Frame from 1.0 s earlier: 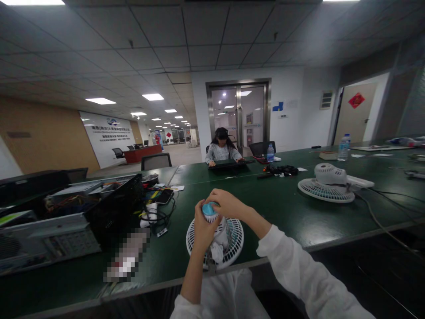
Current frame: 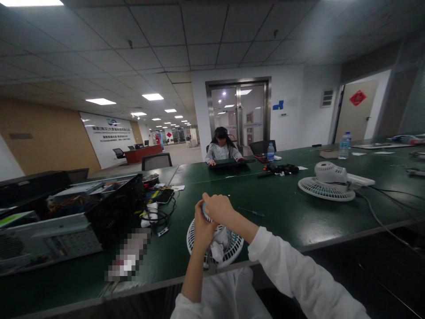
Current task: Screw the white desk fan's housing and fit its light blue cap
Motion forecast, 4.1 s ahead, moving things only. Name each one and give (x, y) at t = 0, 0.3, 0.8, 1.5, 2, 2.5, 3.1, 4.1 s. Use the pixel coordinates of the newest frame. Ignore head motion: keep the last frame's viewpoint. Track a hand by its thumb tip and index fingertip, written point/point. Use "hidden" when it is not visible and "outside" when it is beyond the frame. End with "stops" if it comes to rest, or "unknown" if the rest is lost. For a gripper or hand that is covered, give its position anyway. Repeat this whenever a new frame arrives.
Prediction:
light blue cap: (205, 211) (209, 211) (209, 211) (210, 210) (208, 210) (209, 210) (210, 209) (216, 204)
right hand: (208, 204)/(206, 200) (213, 208)/(206, 206) (208, 204)/(208, 201) (214, 208)/(207, 205) (207, 199)/(209, 202) (209, 207)/(208, 205) (216, 207)/(207, 204) (216, 203)/(217, 207)

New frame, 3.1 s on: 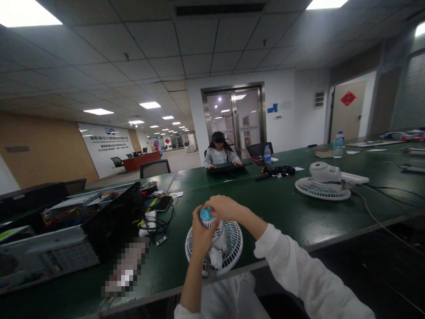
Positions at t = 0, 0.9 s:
right hand: (212, 212)/(204, 210) (213, 208)/(214, 212)

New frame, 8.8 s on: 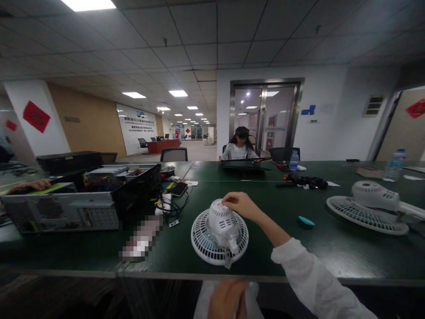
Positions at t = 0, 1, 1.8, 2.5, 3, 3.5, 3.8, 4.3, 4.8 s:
small screwdriver: hidden hidden (266, 215) (261, 196) (231, 192) stops
right hand: (224, 204)/(221, 204) (222, 207)/(220, 209) (262, 218)/(260, 215) (263, 187)/(261, 185) (232, 180)/(232, 179) (231, 182)/(230, 180) (231, 183)/(229, 178) (234, 183)/(232, 174) (234, 184)/(231, 175)

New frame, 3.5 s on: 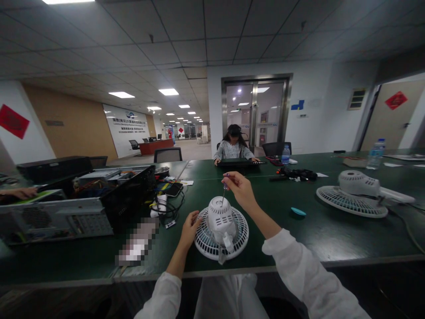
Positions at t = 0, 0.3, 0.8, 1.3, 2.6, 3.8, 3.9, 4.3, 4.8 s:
right hand: (224, 179)/(224, 177) (224, 181)/(222, 176) (226, 180)/(225, 171) (227, 181)/(224, 173) (224, 184)/(218, 174) stops

